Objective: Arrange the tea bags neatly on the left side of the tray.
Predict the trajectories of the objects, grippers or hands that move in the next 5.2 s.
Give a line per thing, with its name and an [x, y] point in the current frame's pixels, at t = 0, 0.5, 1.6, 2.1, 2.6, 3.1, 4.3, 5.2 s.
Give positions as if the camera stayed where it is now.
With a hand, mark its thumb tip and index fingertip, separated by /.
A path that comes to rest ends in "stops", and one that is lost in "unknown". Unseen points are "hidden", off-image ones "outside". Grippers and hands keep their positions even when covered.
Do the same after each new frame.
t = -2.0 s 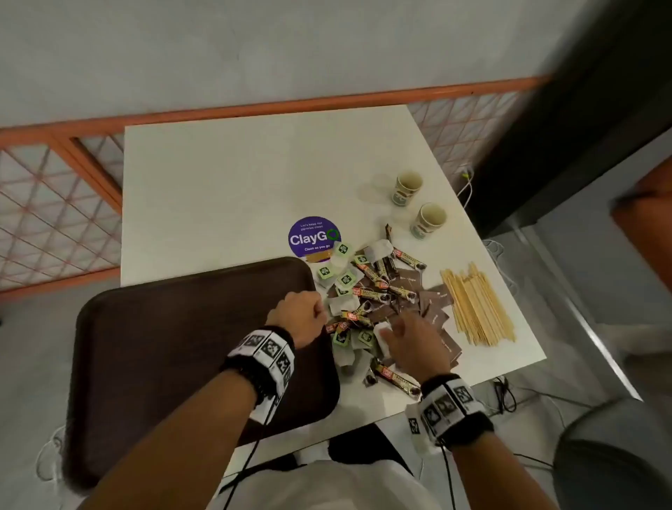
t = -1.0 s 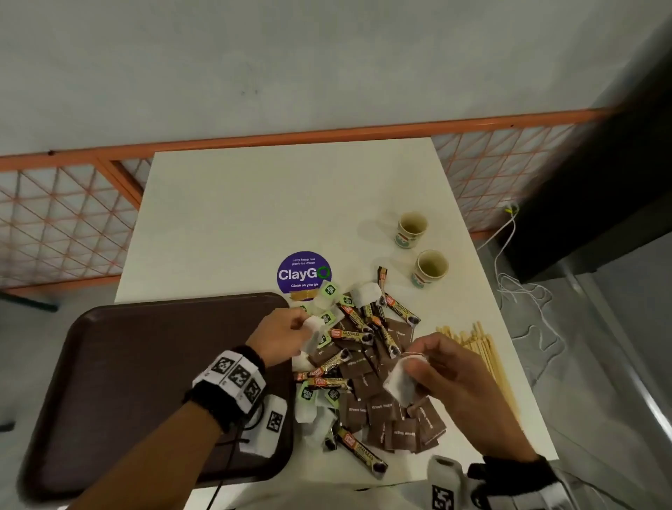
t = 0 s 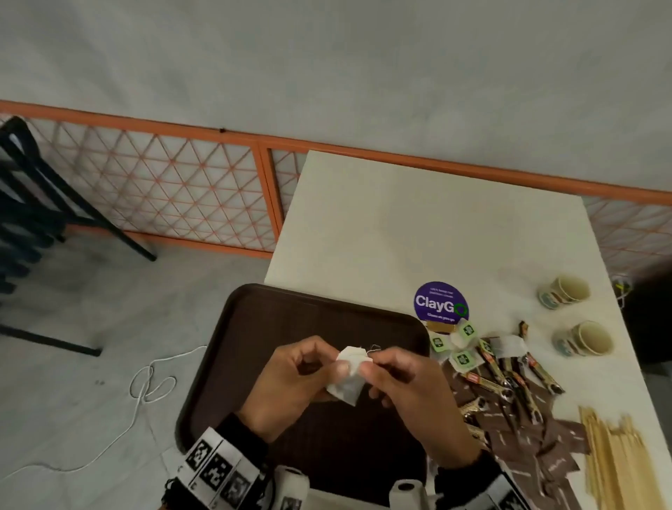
white tea bag: [350, 376] [301, 343] [260, 339] [246, 379] [252, 392] [251, 313] [257, 317] [257, 312]
tea bag with green tag: [334, 364] [246, 358] [233, 285] [208, 292] [231, 366] [216, 347] [225, 355] [256, 332]
left hand: [348, 370]/[341, 371] [258, 354]/[241, 357] [239, 263]/[287, 275] [215, 276]/[224, 280] [235, 355]/[244, 363] [221, 336]/[216, 345] [228, 340]/[229, 350] [246, 320]/[244, 328]
right hand: [363, 366]/[360, 365] [307, 338]/[316, 342] [287, 325]/[263, 322] [243, 359]/[240, 370] [229, 370]/[242, 381] [253, 314]/[253, 305] [258, 314]/[260, 311] [258, 329]/[256, 331]

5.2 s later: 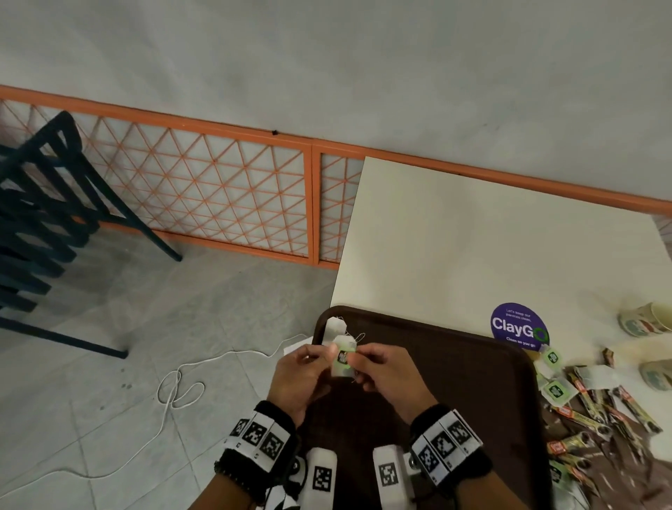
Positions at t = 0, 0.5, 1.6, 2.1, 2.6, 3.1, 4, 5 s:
tea bag with green tag: [343, 356] [344, 337] [354, 337] stops
tea bag with green tag: hidden hidden hidden hidden hidden [550, 367] [612, 372] [371, 389]
tea bag with green tag: hidden hidden hidden hidden [582, 382] [517, 405] [529, 407] [344, 403]
left hand: [338, 345]/[334, 354] [337, 355]/[333, 354] [546, 354]/[556, 344] [586, 348]/[584, 335] [577, 352]/[589, 367] [536, 399]/[529, 387] [545, 384]/[548, 384] [366, 378]/[364, 386]
right hand: [350, 355]/[347, 356] [352, 340]/[364, 345] [609, 403]/[614, 404] [573, 393]/[573, 390] [599, 378]/[590, 364] [539, 377]/[546, 381] [587, 384]/[602, 381] [368, 394]/[367, 395]

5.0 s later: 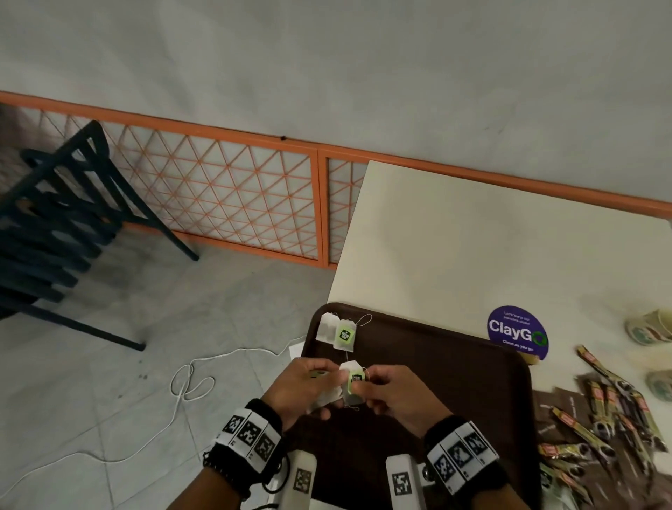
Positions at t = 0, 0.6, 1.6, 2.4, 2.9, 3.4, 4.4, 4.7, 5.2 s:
tea bag with green tag: [353, 380] [320, 360] hidden [316, 356] stops
tea bag with green tag: [328, 393] [268, 379] [366, 356] [435, 342] [424, 354] [414, 353] [362, 442] [350, 417] [339, 361]
tea bag with green tag: hidden hidden [331, 368] [382, 393] [384, 395] [335, 393] [336, 406] [319, 410] [286, 384]
left hand: [349, 369]/[349, 378] [275, 352]/[286, 359] [337, 351]/[348, 348] [417, 378]/[418, 375] [426, 388]/[436, 365] [370, 386]/[362, 390] [369, 434]/[359, 424] [345, 411]/[337, 407] [294, 358]/[300, 370]
right hand: [352, 386]/[351, 387] [318, 360]/[331, 360] [377, 355]/[382, 354] [443, 325]/[427, 318] [424, 335]/[407, 323] [417, 358]/[411, 338] [364, 423]/[361, 401] [352, 420]/[351, 418] [338, 365]/[341, 367]

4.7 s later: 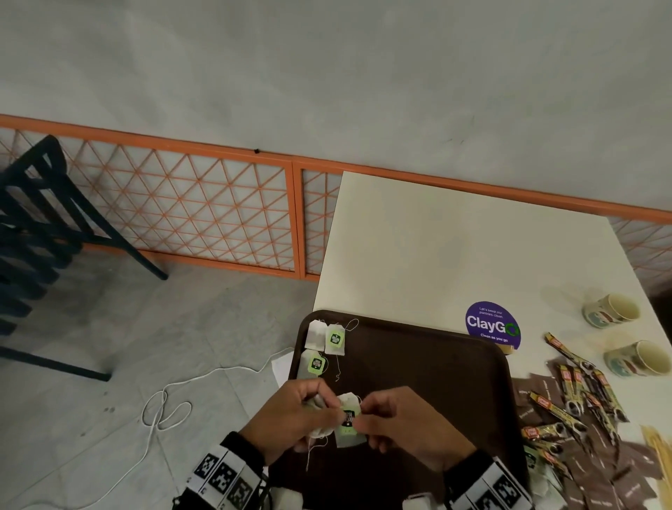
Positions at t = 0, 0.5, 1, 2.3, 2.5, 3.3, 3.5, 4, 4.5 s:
tea bag with green tag: [350, 421] [330, 369] stops
tea bag with green tag: hidden hidden [322, 375] [436, 305] [447, 297] [365, 438] [338, 429] [305, 402] [305, 402]
tea bag with green tag: [318, 417] [282, 396] [295, 391] [370, 375] [391, 380] [311, 402] [293, 407] [253, 418] [287, 402]
left hand: [345, 415]/[336, 412] [288, 368]/[294, 379] [307, 368]/[321, 360] [413, 390]/[416, 334] [425, 393]/[427, 387] [374, 440]/[362, 426] [342, 424]/[327, 411] [265, 385]/[269, 389] [281, 405]/[302, 367]
right hand: [351, 423]/[350, 422] [330, 373]/[333, 374] [319, 376]/[324, 371] [473, 321]/[455, 308] [487, 314]/[466, 300] [367, 421]/[365, 402] [347, 427]/[346, 427] [307, 405]/[310, 410] [307, 378]/[304, 396]

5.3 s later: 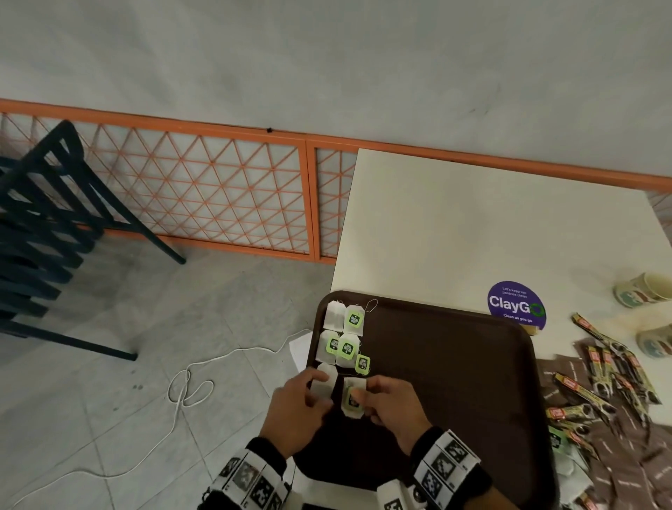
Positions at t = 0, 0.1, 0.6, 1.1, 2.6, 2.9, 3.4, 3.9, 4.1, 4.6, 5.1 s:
tea bag with green tag: hidden hidden hidden hidden hidden hidden [575, 450] [575, 450] [613, 441] [650, 426] outside
tea bag with green tag: hidden hidden hidden hidden hidden hidden hidden [623, 430] [648, 428] outside outside
left hand: [329, 396]/[329, 376] [321, 382]/[330, 366] [314, 432]/[318, 410] [325, 447]/[323, 414] [402, 411]/[394, 411] [523, 477]/[508, 462] [584, 471]/[558, 451] [570, 437]/[572, 426] [580, 438]/[573, 435] [633, 419]/[652, 411] [668, 387]/[670, 394]
right hand: [354, 395]/[354, 394] [350, 391]/[354, 392] [345, 385]/[364, 382] [358, 368]/[361, 364] [443, 430]/[449, 434] [597, 474]/[603, 485] [590, 427]/[599, 431] [632, 423]/[630, 426] [660, 423]/[662, 435] outside outside

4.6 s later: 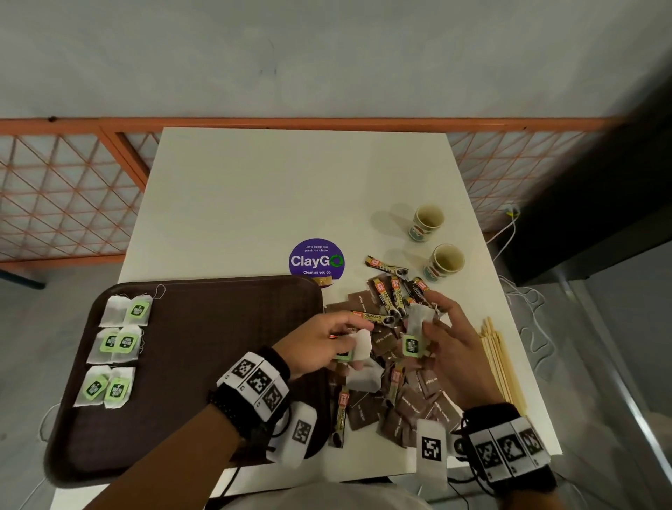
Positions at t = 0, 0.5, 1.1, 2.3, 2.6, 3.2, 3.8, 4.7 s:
tea bag with green tag: [357, 345] [378, 316] [371, 305] [435, 227] [330, 148] [104, 352] [43, 407] [24, 444]
tea bag with green tag: [418, 326] [419, 309] [434, 283] [444, 193] [338, 106] [117, 333] [61, 390] [51, 434]
tea bag with green tag: hidden hidden hidden hidden [359, 314] [221, 368] [79, 341] [126, 365]
left hand: [356, 343]/[374, 330] [376, 307]/[378, 313] [368, 299]/[386, 292] [440, 191]/[468, 202] [334, 108]/[353, 119] [127, 333]/[116, 337] [58, 394]/[82, 383] [48, 425]/[64, 437]
right hand: [425, 325]/[421, 297] [425, 304]/[421, 292] [447, 280]/[431, 275] [329, 333]/[350, 298] [334, 310]/[335, 314] [216, 374]/[216, 363] [66, 330]/[83, 326] [121, 356]/[112, 355]

